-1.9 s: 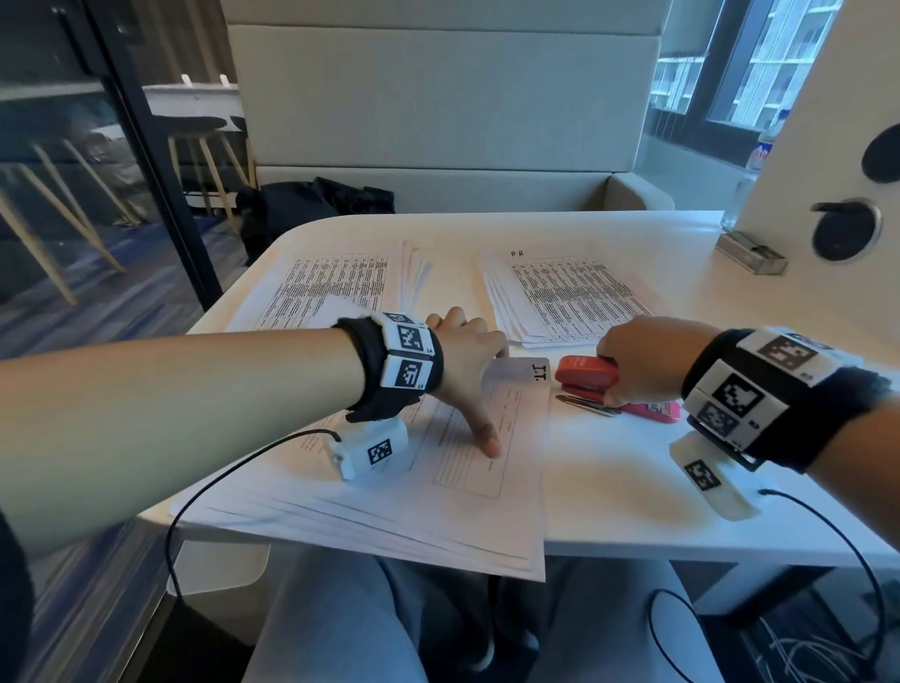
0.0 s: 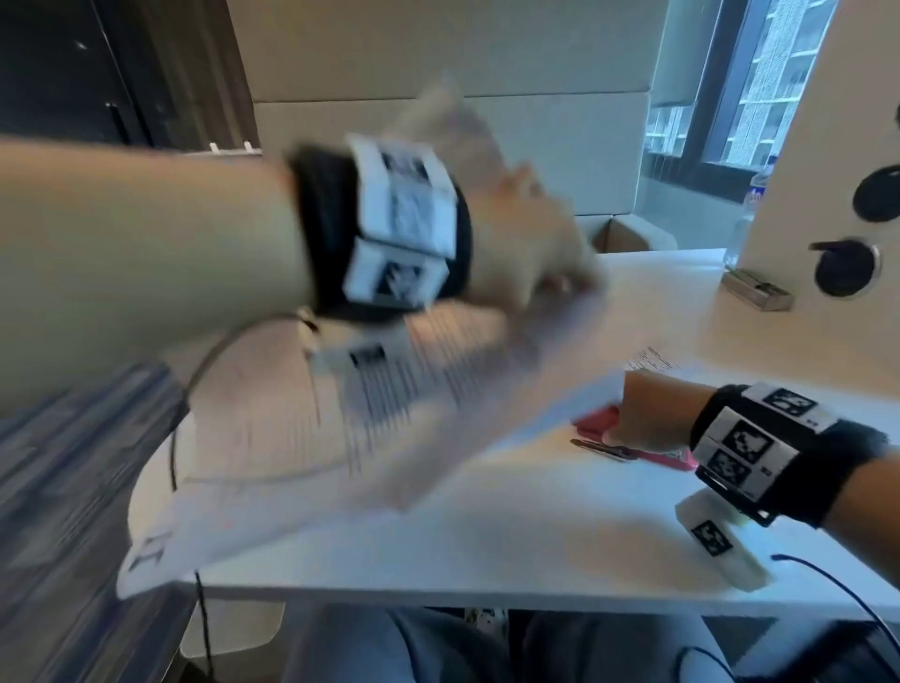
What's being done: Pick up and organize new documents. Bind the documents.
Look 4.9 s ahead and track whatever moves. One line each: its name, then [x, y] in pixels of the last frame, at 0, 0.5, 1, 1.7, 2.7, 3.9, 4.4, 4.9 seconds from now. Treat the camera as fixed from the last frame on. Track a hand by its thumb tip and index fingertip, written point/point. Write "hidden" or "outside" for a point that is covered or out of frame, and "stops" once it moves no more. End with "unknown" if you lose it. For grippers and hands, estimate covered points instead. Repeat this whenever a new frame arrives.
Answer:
paper document marked I.T.: hidden [458, 525] [456, 504] stops
red stapler: hidden [656, 456] [621, 413] [571, 435] [557, 438] [558, 440] [562, 436] [552, 438]

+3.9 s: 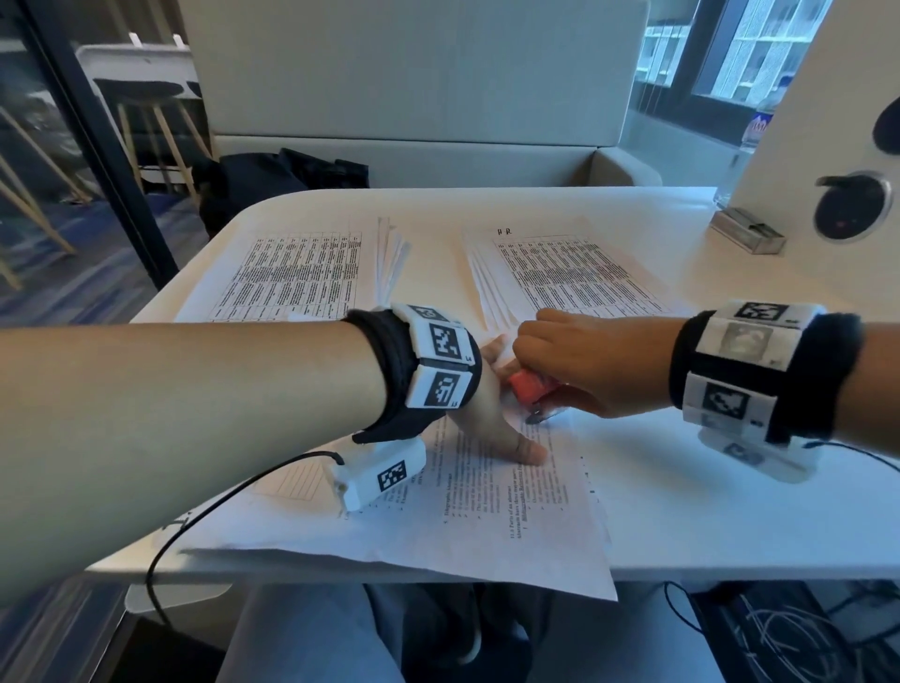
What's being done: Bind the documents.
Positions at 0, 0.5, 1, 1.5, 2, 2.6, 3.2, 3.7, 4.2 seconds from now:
red stapler: [543, 390] [547, 386] [536, 389] [529, 401] [540, 388] [591, 394] [604, 393] [573, 393] [569, 393]
left hand: [547, 457]/[536, 374] [548, 461]/[535, 373] [550, 455]/[537, 394] [555, 456]/[548, 384] [552, 458]/[550, 388] [543, 471]/[545, 360] [511, 473]/[509, 387] [521, 418]/[508, 402] [508, 393]/[505, 399]
right hand: [529, 403]/[531, 379] [537, 409]/[549, 382] [523, 404]/[528, 387] [526, 410]/[507, 380] [526, 407]/[522, 376] [529, 406]/[533, 380] [539, 410]/[550, 373] [539, 443]/[562, 385] [537, 444]/[562, 388]

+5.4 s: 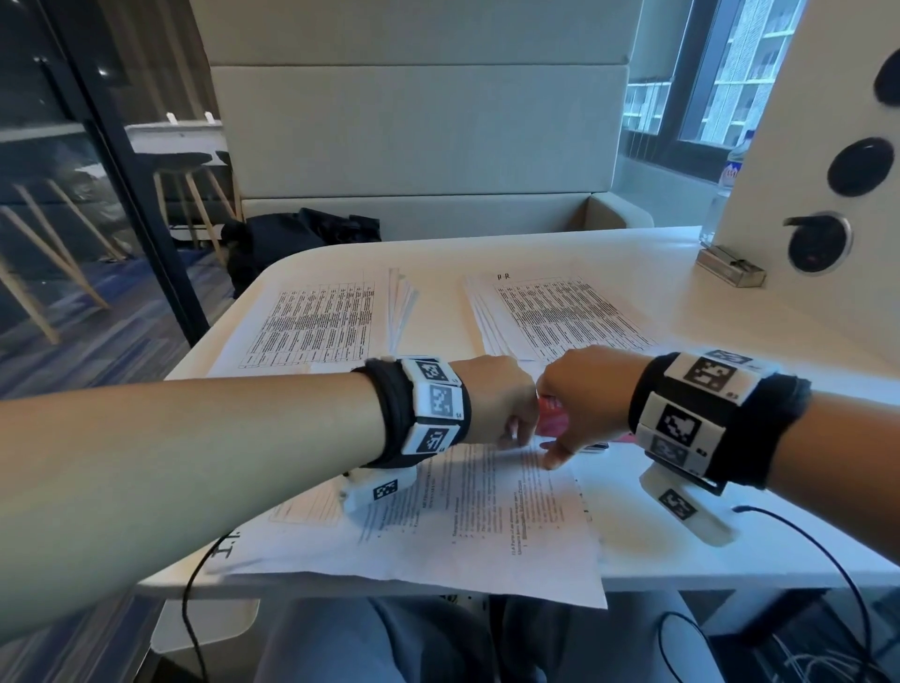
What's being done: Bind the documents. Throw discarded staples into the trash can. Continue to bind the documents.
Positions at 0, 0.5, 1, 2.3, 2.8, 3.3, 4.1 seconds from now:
paper document marked I.T.: [425, 490] [425, 490] [425, 490] [425, 490] [425, 490] [425, 490] [403, 509]
red stapler: [565, 421] [566, 423] hidden hidden hidden hidden [586, 418]
left hand: [512, 433]/[525, 440] [503, 418]/[497, 420] unknown

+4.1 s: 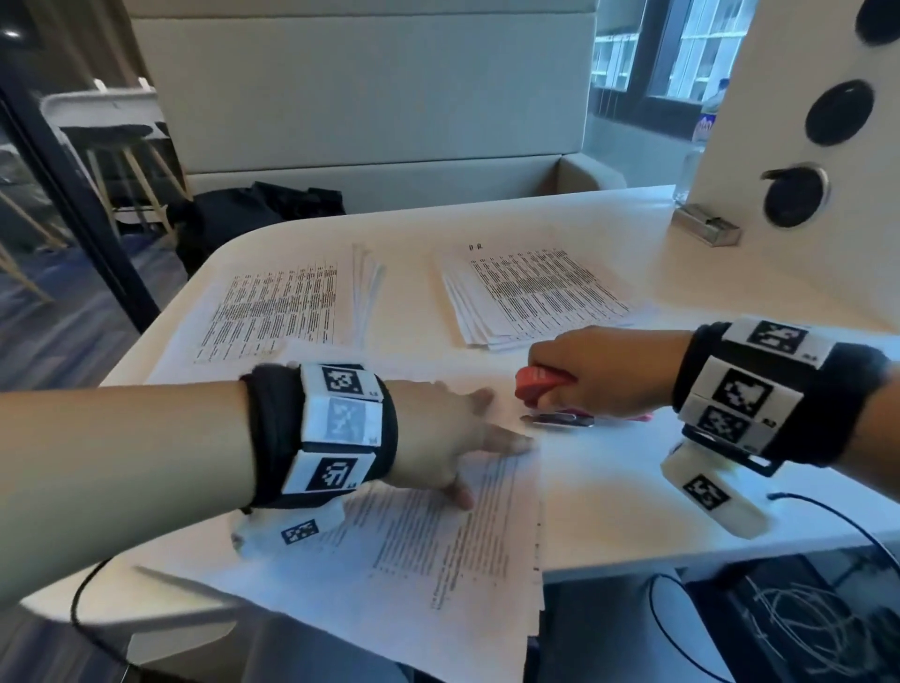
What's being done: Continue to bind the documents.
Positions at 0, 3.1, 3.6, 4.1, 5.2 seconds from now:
red stapler: [570, 394] [566, 399] [568, 394] [586, 393] [543, 406]
right hand: [534, 402]/[542, 387] [500, 409]/[489, 364] [499, 406]/[485, 343] [513, 402]/[540, 377] [501, 467]/[536, 417]

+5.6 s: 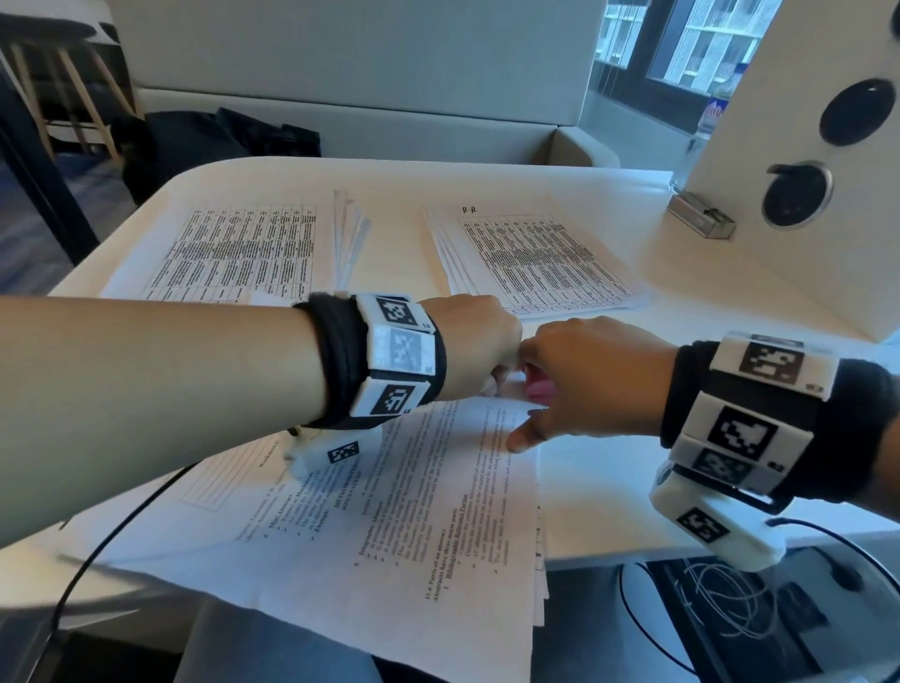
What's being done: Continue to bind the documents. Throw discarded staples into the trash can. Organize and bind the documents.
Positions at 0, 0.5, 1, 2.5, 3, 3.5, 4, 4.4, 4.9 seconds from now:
paper document marked I.T.: [363, 479] [363, 479] [363, 479] [363, 479] [363, 479] [359, 470] [455, 254] [580, 107] [592, 106]
red stapler: [543, 386] [540, 384] hidden hidden hidden [611, 398] [798, 341] stops
left hand: [494, 376]/[494, 388] [452, 359]/[428, 366] unknown

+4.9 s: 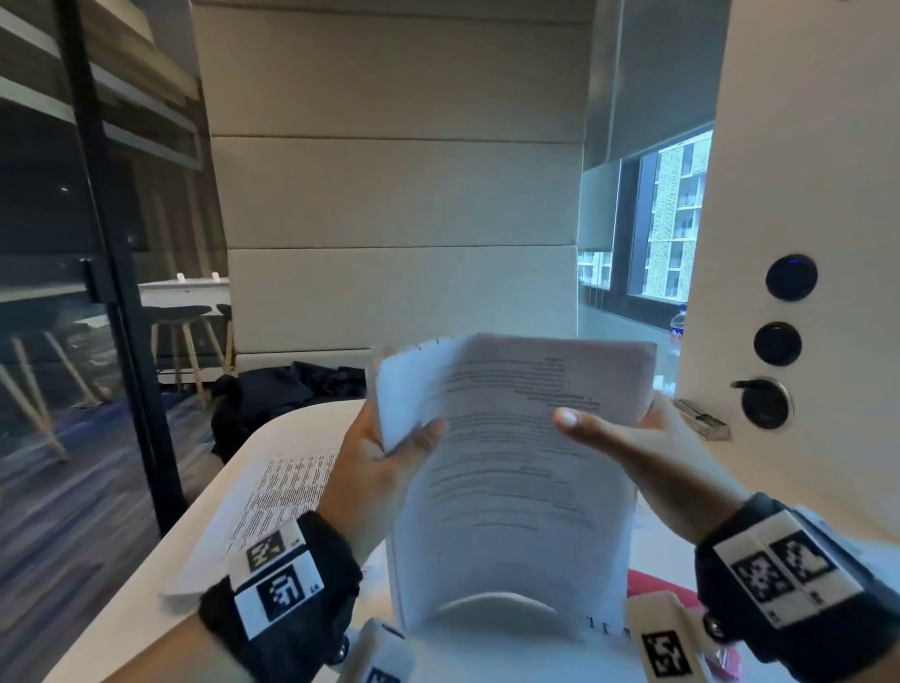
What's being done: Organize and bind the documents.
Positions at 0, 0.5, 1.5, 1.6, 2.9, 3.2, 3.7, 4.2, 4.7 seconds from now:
paper document marked I.T.: [513, 472] [496, 477] [486, 503] [488, 516] [583, 586] [509, 554] [302, 485] [314, 514] [309, 484]
red stapler: [675, 599] [675, 599] [668, 618] [677, 630] [537, 358] [606, 355] [539, 641] [550, 646] [550, 646]
paper document with printed table: [536, 478] [536, 478] [536, 478] [536, 478] [536, 478] [536, 478] [536, 478] [536, 478] [537, 500]
left hand: [442, 424]/[438, 389] [408, 423]/[416, 399] [421, 474]/[424, 460] [417, 475]/[425, 459] [506, 504]/[530, 518] [429, 460]/[434, 480] [267, 434]/[242, 436] [313, 502]/[293, 481] [498, 474]/[472, 478]
right hand: [572, 421]/[552, 378] [553, 403]/[554, 390] [629, 617]/[606, 575] [638, 630]/[641, 604] [539, 289]/[522, 340] [584, 315]/[586, 338] [515, 664]/[508, 641] [488, 565]/[498, 545] [572, 561]/[556, 523]

